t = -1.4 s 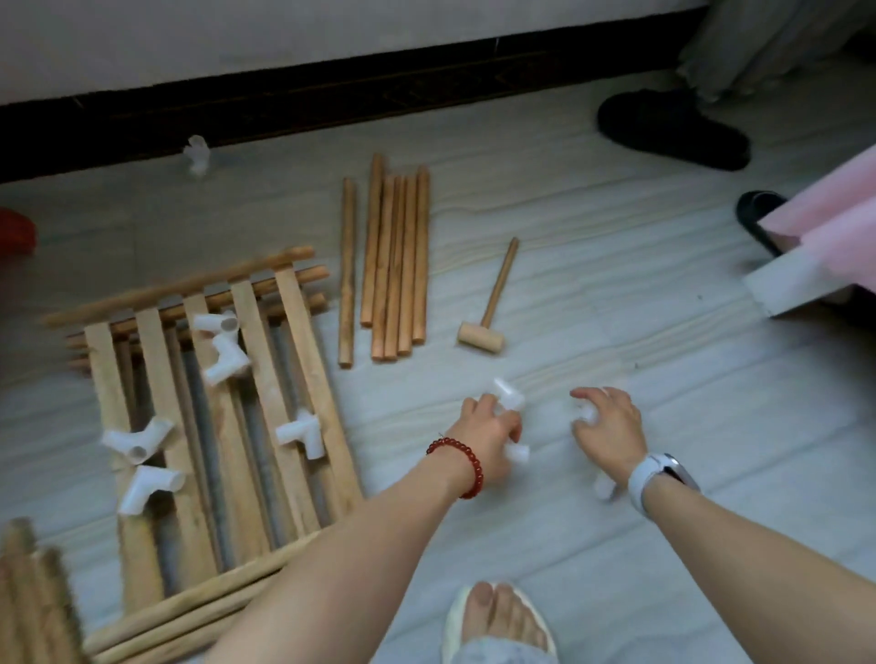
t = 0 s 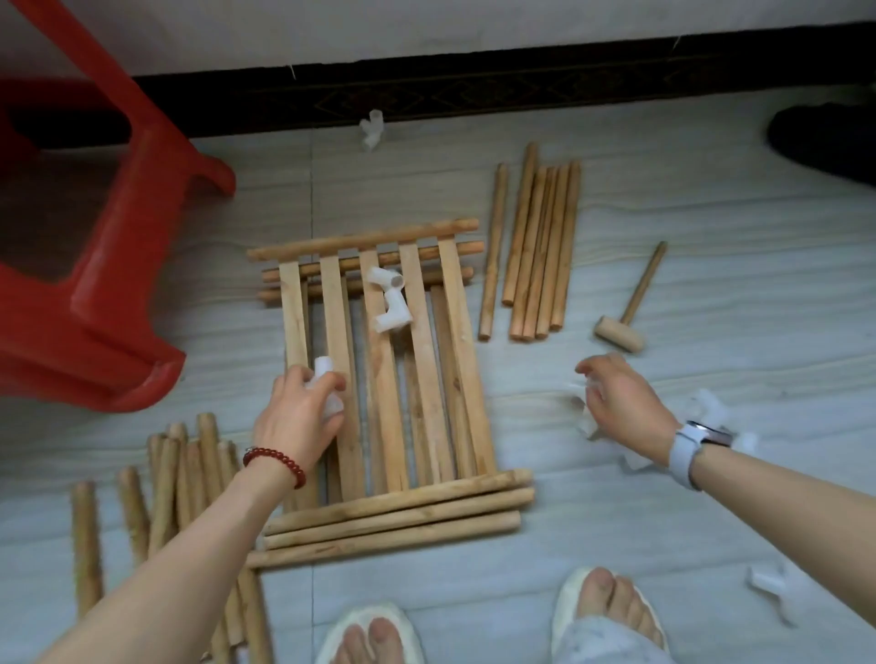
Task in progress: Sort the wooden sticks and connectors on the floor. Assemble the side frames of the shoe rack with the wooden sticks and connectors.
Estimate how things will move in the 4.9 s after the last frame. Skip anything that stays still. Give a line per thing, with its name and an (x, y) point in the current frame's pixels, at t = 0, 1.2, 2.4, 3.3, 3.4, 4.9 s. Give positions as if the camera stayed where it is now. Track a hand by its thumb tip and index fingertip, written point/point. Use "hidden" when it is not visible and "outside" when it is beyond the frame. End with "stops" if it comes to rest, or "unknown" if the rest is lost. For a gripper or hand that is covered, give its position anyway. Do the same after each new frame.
slatted wooden shelf panel: (383, 376) (383, 376) (377, 364) (361, 276) (361, 276) (379, 119)
slatted wooden shelf panel: (390, 397) (390, 397) (382, 381) (333, 280) stops
slatted wooden shelf panel: (383, 418) (383, 418) (373, 399) (321, 300) stops
pair of white plastic connectors: (390, 298) (400, 275) (415, 290) (612, 451) (607, 461) hidden
left hand: (342, 407)/(341, 378) (417, 339)/(426, 271) (419, 303)/(416, 284) (610, 472)/(630, 408) (605, 496)/(623, 403) (387, 149)/(401, 118)
right hand: (594, 387)/(580, 370) (591, 471)/(560, 421) (488, 505)/(439, 480) (666, 449)/(652, 403) (653, 434)/(644, 395) (566, 309)/(554, 284)

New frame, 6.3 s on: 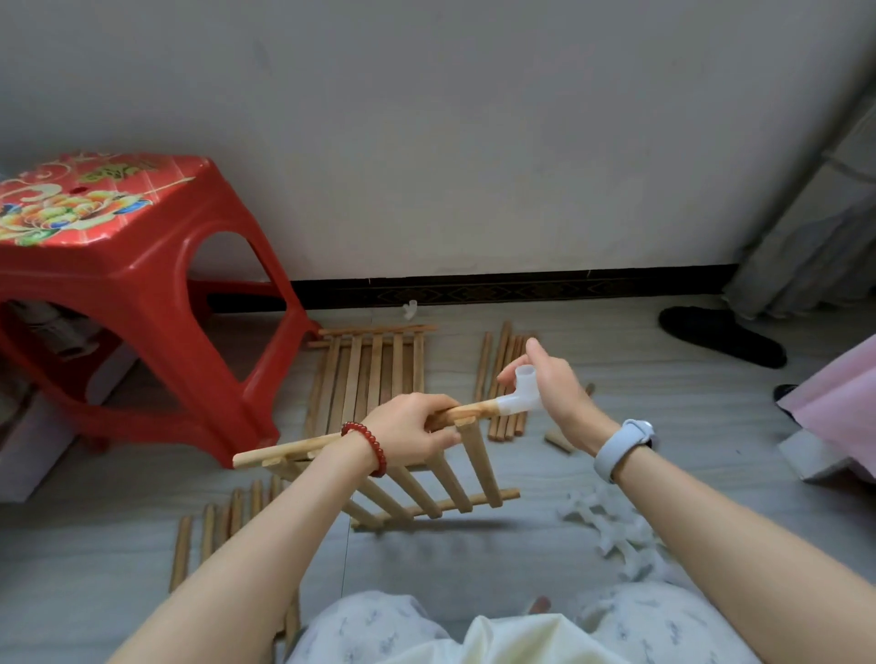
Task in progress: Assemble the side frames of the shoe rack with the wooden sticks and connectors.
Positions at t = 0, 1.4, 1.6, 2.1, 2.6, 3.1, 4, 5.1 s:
slatted wooden shelf panel: (411, 479) (449, 429) (445, 470) (442, 512) (451, 516) (450, 522) (449, 528) (449, 532)
white plastic connector: (521, 393) (317, 444) (320, 484) (346, 618) (367, 646) (378, 655) stops
white plastic connector: hidden hidden hidden hidden hidden hidden (576, 540) (570, 614)
left hand: (463, 428)/(467, 419) (279, 399)/(335, 426) (330, 461)/(338, 475) (353, 601)/(372, 584) (395, 647)/(387, 598) (373, 620)/(413, 561) (475, 603)/(469, 532) (471, 607)/(469, 550)
right hand: (530, 339)/(503, 384) (437, 445)/(435, 440) (434, 487)/(423, 475) (445, 569)/(435, 562) (456, 580)/(440, 569) (449, 596)/(443, 587) (581, 543)/(585, 531) (569, 622)/(585, 580)

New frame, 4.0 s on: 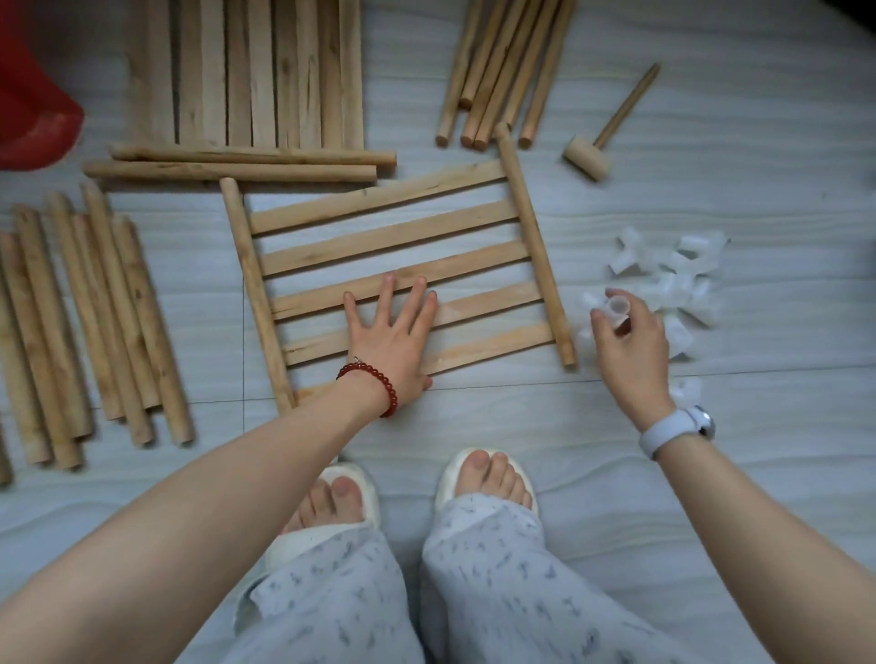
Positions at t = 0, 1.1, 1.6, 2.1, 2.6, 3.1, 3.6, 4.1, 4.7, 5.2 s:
slatted wooden shelf panel: (401, 279) (401, 285) (407, 276) (402, 271) (404, 268) (390, 305) (403, 309) (447, 334) (457, 340) (456, 346)
white plastic connector: (610, 311) (566, 395) (617, 391) (657, 381) (665, 371) (569, 412) stops
white plastic connector: (631, 252) (631, 252) (631, 252) (631, 252) (631, 252) (631, 252) (589, 151) (360, 87) (277, 74) (272, 97)
left hand: (433, 369)/(431, 286) (428, 374)/(429, 308) (460, 374)/(458, 285) (480, 357)/(487, 296) (483, 352)/(490, 287) (473, 388)/(472, 325) (269, 225)/(226, 192) (310, 212)/(308, 192) (333, 207)/(335, 195) (334, 216)/(300, 182)
right hand: (596, 309)/(602, 292) (552, 393)/(580, 347) (607, 351)/(598, 336) (617, 337)/(603, 306) (629, 322)/(607, 301) (623, 293)/(625, 263) (560, 229)/(562, 196) (385, 151)/(379, 130) (341, 138)/(320, 122) (359, 172)/(321, 158)

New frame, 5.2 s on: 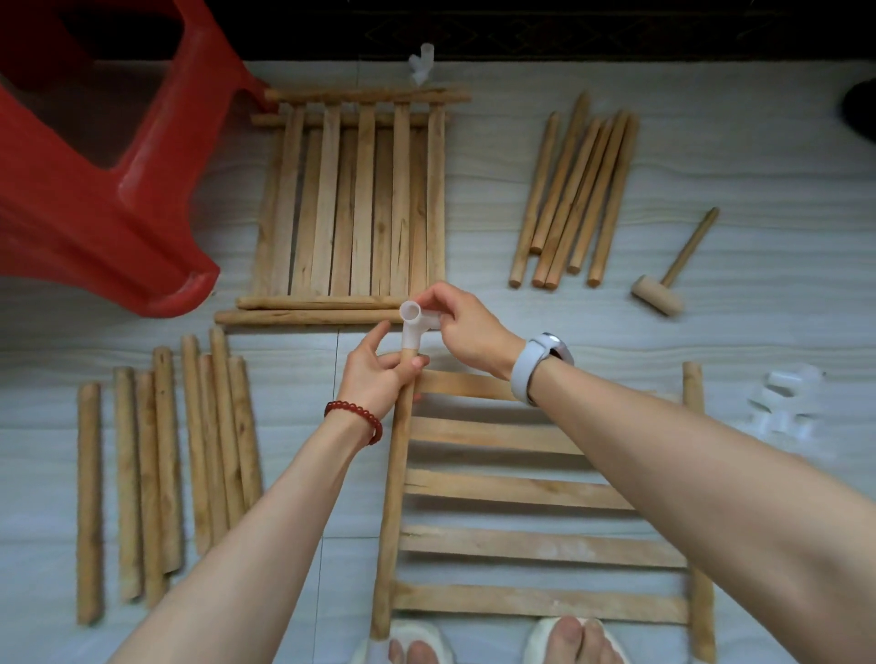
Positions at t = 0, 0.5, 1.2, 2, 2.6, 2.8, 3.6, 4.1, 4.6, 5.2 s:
slatted wooden shelf panel: (541, 493) (526, 485) (527, 492) (527, 488) (484, 453) (472, 465) (475, 471) (476, 469) (470, 471) (483, 467)
white plastic connector: (416, 323) (405, 332) (372, 329) (334, 325) stops
white plastic connector: hidden hidden hidden hidden (672, 381) (659, 390) (637, 294) (625, 299) (619, 297) (636, 297)
left hand: (422, 361)/(390, 325) (396, 297)/(404, 322) (398, 310)/(395, 315) (530, 404)/(528, 372) (482, 361)/(496, 347) (469, 373)/(476, 354) (505, 365)/(494, 351) (507, 366)/(496, 351) (507, 366)/(496, 351) (520, 363)/(499, 354)
right hand: (446, 322)/(413, 309) (501, 376)/(483, 363) (507, 385)/(489, 375) (760, 393)/(746, 360) (659, 386)/(638, 355) (641, 381)/(635, 362) (630, 301)/(617, 283) (622, 290)/(595, 282) (599, 297)/(592, 287) (613, 293)/(605, 290)

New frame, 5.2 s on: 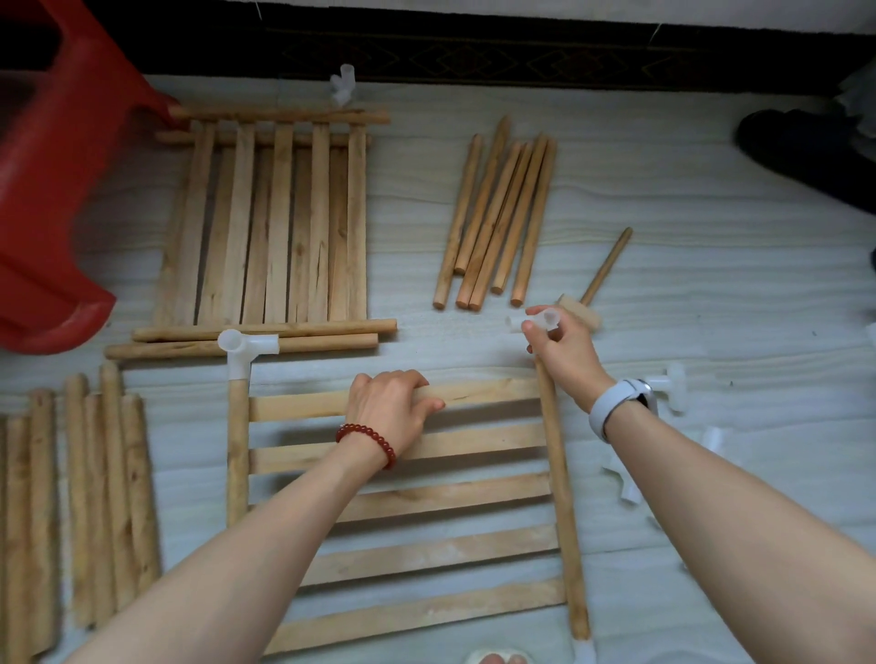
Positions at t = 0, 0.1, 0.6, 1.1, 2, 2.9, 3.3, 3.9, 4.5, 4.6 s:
slatted wooden shelf panel: (404, 500) (402, 501) (372, 491) (383, 489) (393, 475) (363, 516) (338, 528) (343, 542) (326, 551) (329, 548)
white plastic connector: (584, 653) (584, 653) (584, 653) (584, 653) (633, 613) hidden outside hidden outside hidden
white plastic connector: (535, 323) (528, 326) (490, 324) (477, 312) stops
left hand: (440, 388)/(422, 379) (435, 390)/(420, 376) (404, 388)/(404, 368) (399, 400)/(404, 371) (518, 556)/(543, 477) (658, 495)/(573, 456) (669, 486)/(551, 488) (682, 505)/(549, 496) (672, 513)/(542, 507) (673, 516)/(539, 504)
right hand: (528, 315)/(522, 312) (523, 329)/(520, 313) (484, 333)/(495, 309) (534, 381)/(530, 366) (600, 589)/(620, 596) outside (847, 395)/(874, 382) (756, 453)/outside (802, 383)/(838, 445) (795, 384)/(826, 452)

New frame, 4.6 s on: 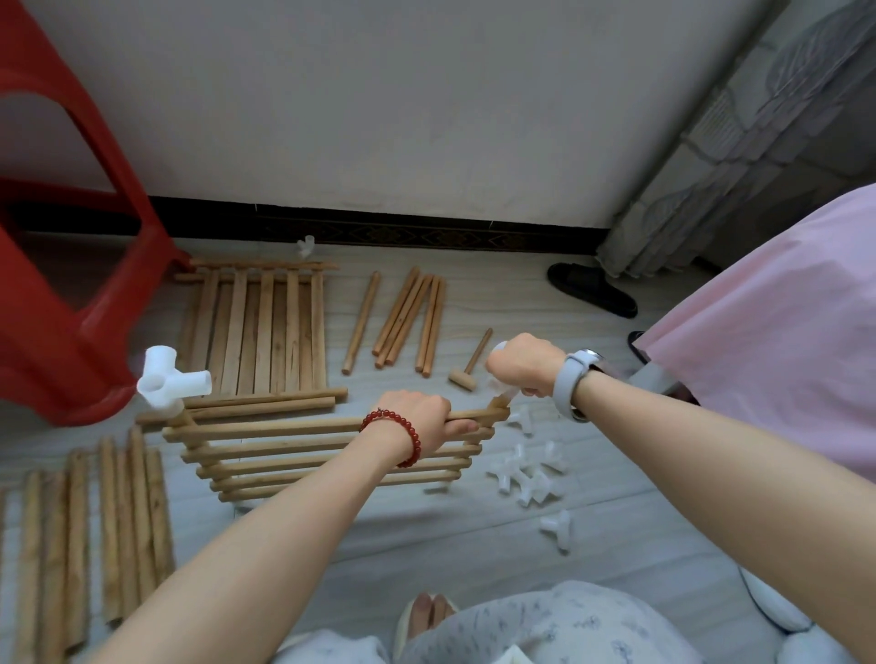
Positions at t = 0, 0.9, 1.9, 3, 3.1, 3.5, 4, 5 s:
slatted wooden shelf panel: (335, 457) (337, 460) (348, 494) (351, 493) (351, 493) (352, 477) (359, 427) (356, 461)
white plastic connector: (504, 360) (506, 397) (481, 539) (447, 494) stops
white plastic connector: (228, 420) (228, 420) (228, 420) (228, 420) (228, 420) (228, 420) (228, 420) (219, 375)
round wooden stick: (434, 329) (434, 329) (434, 329) (433, 315) (431, 315) (452, 320) (429, 220) (327, 206)
left hand: (475, 417)/(428, 428) (431, 432)/(410, 431) (359, 529)/(372, 504) (342, 473)/(338, 428) (342, 471)/(337, 423) (339, 452)/(342, 398) (330, 415)/(366, 362) (225, 391)/(203, 379)
right hand: (498, 360)/(506, 378) (501, 342)/(513, 375) (480, 539)/(491, 529) (430, 359)/(439, 356) (422, 362)/(431, 362) (443, 351)/(438, 353) (462, 261)/(460, 279) (401, 336)/(407, 327)

